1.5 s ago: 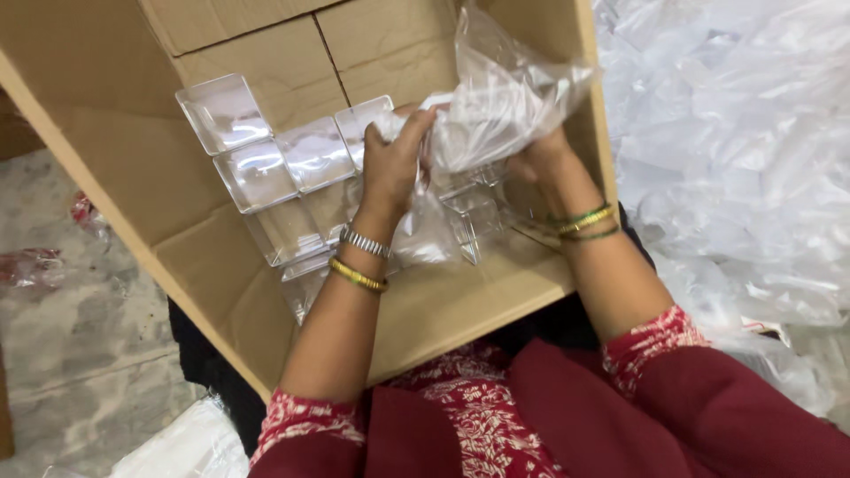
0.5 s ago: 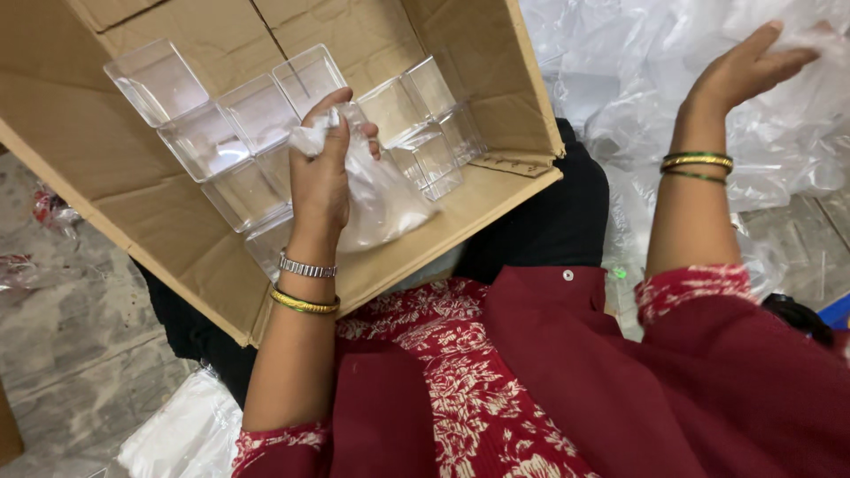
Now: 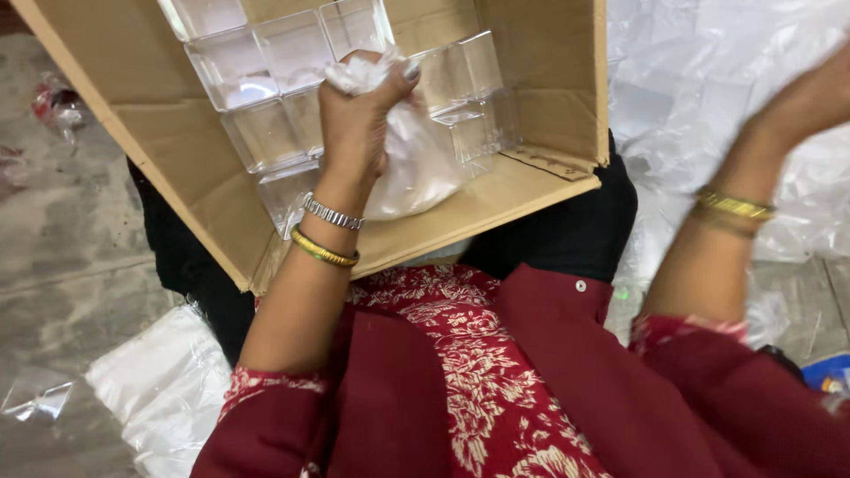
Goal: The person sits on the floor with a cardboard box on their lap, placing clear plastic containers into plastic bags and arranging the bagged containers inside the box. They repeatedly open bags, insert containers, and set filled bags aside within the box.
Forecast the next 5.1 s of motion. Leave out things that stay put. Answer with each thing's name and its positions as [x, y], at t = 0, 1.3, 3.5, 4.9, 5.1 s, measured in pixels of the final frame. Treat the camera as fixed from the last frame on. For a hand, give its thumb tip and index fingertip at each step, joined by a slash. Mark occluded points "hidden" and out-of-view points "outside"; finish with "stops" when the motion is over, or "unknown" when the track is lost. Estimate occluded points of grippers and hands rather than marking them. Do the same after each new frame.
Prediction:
bunch of thin plastic bags: [405, 146] [371, 105] [395, 137] [282, 51] [276, 69]
clear plastic container: [356, 27] [356, 27] outside hidden hidden
clear plastic bag: hidden [378, 63] outside hidden hidden
clear plastic bag: hidden hidden hidden [287, 13] [261, 10]
left hand: [415, 73]/[399, 67] [325, 8]/[320, 23] [395, 68]/[377, 56] outside outside
right hand: [781, 14]/outside outside outside outside outside

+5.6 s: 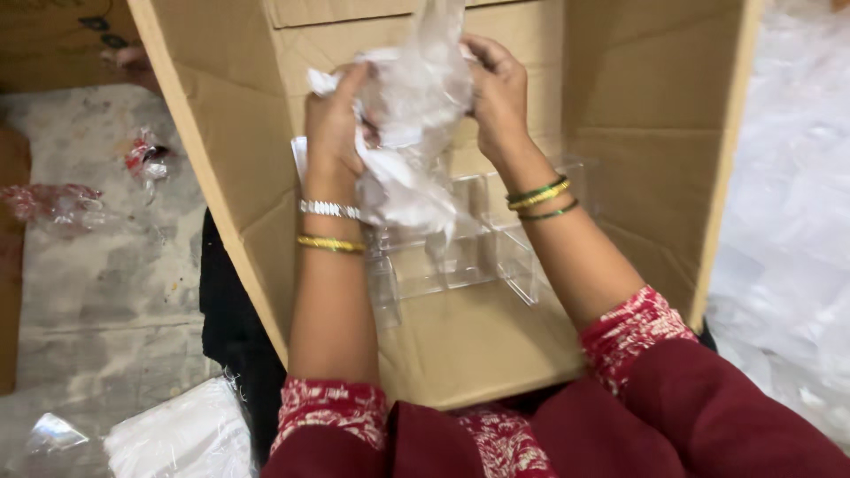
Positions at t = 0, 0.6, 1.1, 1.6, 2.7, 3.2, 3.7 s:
bunch of thin plastic bags: [398, 179] [449, 308] [473, 264] [474, 270] [426, 258] [400, 232] [456, 252]
clear plastic container: [418, 93] [540, 266] outside hidden hidden hidden hidden
clear plastic container: [386, 148] [386, 148] [386, 148] [386, 148] [386, 148] [386, 148] [525, 209]
clear plastic bag: [425, 73] [526, 268] outside hidden hidden hidden hidden
clear plastic bag: hidden hidden hidden hidden [444, 167] [399, 171] [521, 237]
left hand: [365, 59]/[373, 68] [489, 201]/[490, 208] [486, 205]/[485, 170] [486, 210]/[463, 182] [387, 117]/[404, 134] [352, 157]/[341, 145] [484, 163]/[480, 178]
right hand: [462, 61]/[451, 45] [567, 232]/[527, 212] outside unknown

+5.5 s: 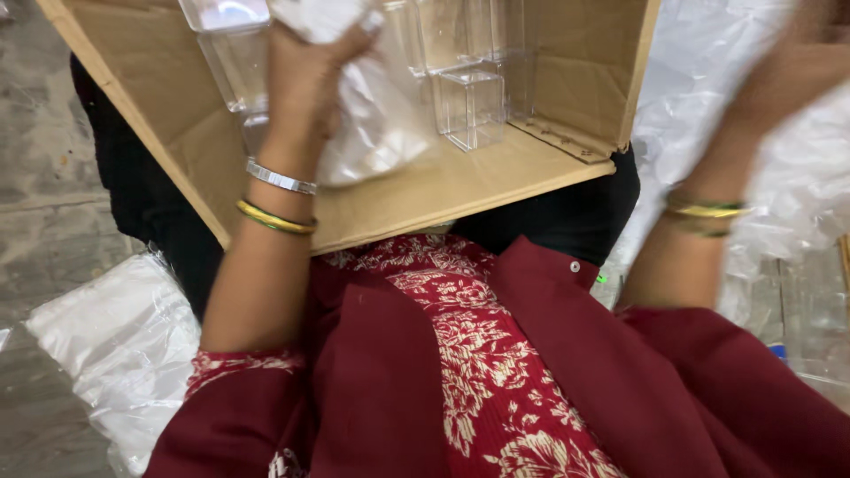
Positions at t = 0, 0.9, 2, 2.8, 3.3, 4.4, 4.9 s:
bunch of thin plastic bags: [365, 100] [364, 49] [356, 44] [431, 62] [405, 73] [382, 113] [382, 125]
clear plastic container: [226, 11] [226, 11] outside hidden hidden hidden hidden
clear plastic bag: hidden hidden hidden hidden hidden [431, 25] [389, 7]
left hand: [373, 28]/[344, 8] outside outside outside [434, 8]/outside [319, 16]/[332, 4] [349, 46]/[344, 38]

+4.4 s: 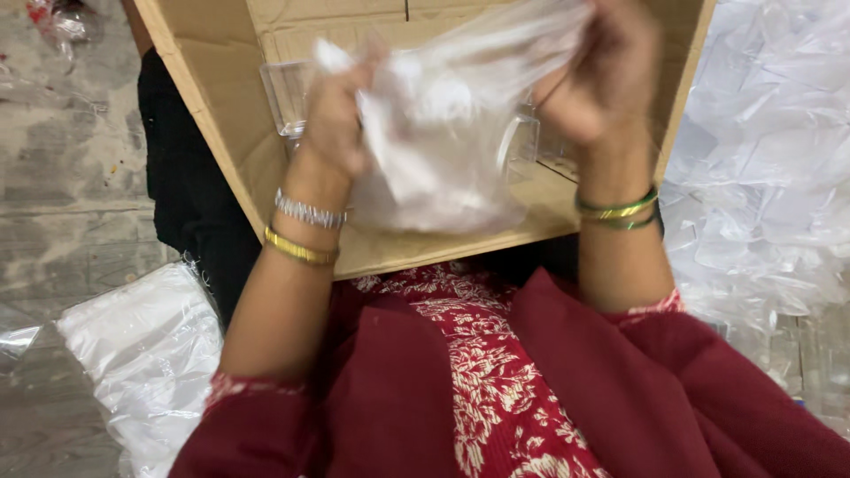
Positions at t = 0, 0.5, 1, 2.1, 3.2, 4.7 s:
bunch of thin plastic bags: [425, 153] [414, 158] [437, 139] [525, 154] [435, 172] [385, 181]
clear plastic container: [418, 86] [418, 86] [462, 72] [536, 302] hidden hidden
clear plastic bag: [478, 80] [431, 53] [465, 65] [495, 307] hidden hidden
left hand: [379, 65]/[392, 55] [391, 85]/[386, 77] [415, 40]/[416, 47] [557, 136]/[541, 146] [465, 115]/[441, 88] [342, 130]/[305, 107]
right hand: [582, 7]/[581, 30] [449, 59]/[449, 45] [515, 47]/[515, 13] [580, 295]/[521, 227] unknown

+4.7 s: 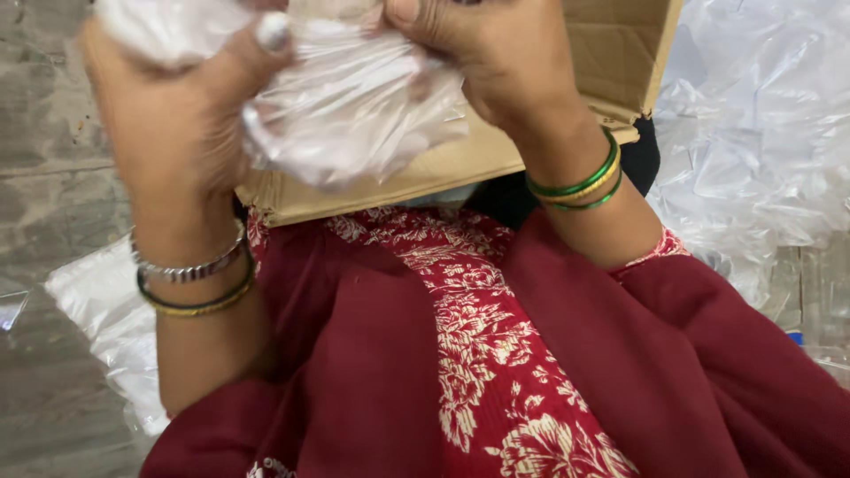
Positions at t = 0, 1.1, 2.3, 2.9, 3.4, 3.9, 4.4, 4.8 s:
bunch of thin plastic bags: [332, 100] [422, 165] [399, 111] [423, 108] [409, 126] [377, 108] [388, 104] [368, 86]
clear plastic container: hidden [447, 70] outside hidden hidden hidden hidden hidden
clear plastic bag: [365, 73] [407, 34] outside hidden hidden hidden hidden hidden
clear plastic bag: hidden hidden hidden hidden [407, 66] [430, 0] [432, 91] [401, 24]
left hand: [274, 38]/[234, 15] [396, 28]/[404, 36] [401, 15]/outside outside [367, 27]/[345, 12] outside outside outside
right hand: [401, 11]/[396, 18] [462, 34]/[457, 26] outside [438, 24]/[437, 6] [437, 16]/[436, 11] outside outside outside

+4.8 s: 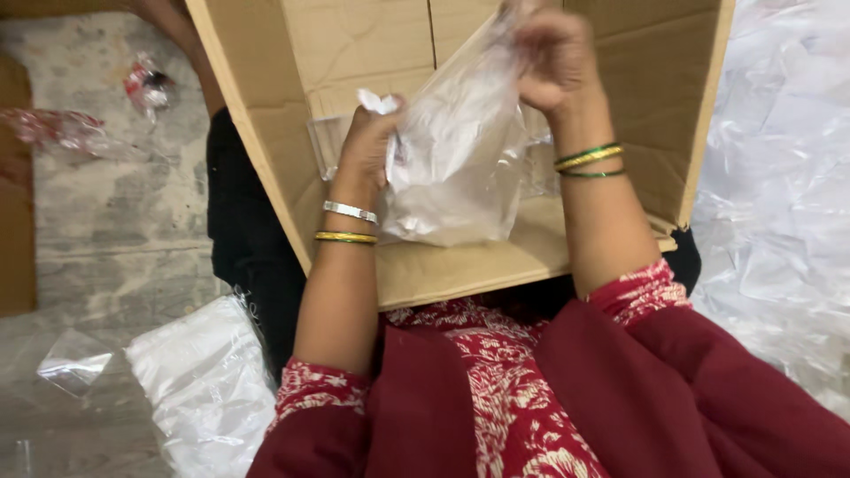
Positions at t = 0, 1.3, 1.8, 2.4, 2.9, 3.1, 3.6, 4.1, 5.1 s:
bunch of thin plastic bags: [425, 186] [438, 214] [464, 177] [480, 181] [463, 187] [488, 186] [490, 179] [467, 192] [461, 242]
clear plastic container: hidden [525, 225] outside hidden hidden hidden hidden hidden hidden
clear plastic container: [514, 113] [514, 113] [514, 113] [514, 113] [514, 113] [514, 113] [514, 113] [514, 113] [554, 271]
clear plastic bag: [458, 139] [504, 227] outside hidden hidden hidden hidden hidden hidden
clear plastic bag: hidden hidden hidden hidden [483, 167] [507, 166] [520, 150] [476, 147] [519, 269]
left hand: [404, 104]/[411, 103] [508, 167]/[501, 154] [464, 124]/[465, 91] [504, 137]/[485, 126] [462, 135]/[448, 131] [473, 132]/[465, 133] [480, 96]/[480, 103] [467, 122]/[467, 126] [515, 173]/[506, 170]
right hand: [516, 27]/[511, 23] [554, 192]/[526, 170] outside outside/[834, 63] [523, 128]/[525, 121] [550, 121]/[541, 124] [564, 41]/[562, 47] [513, 108]/[500, 88] [587, 227]/[569, 179]

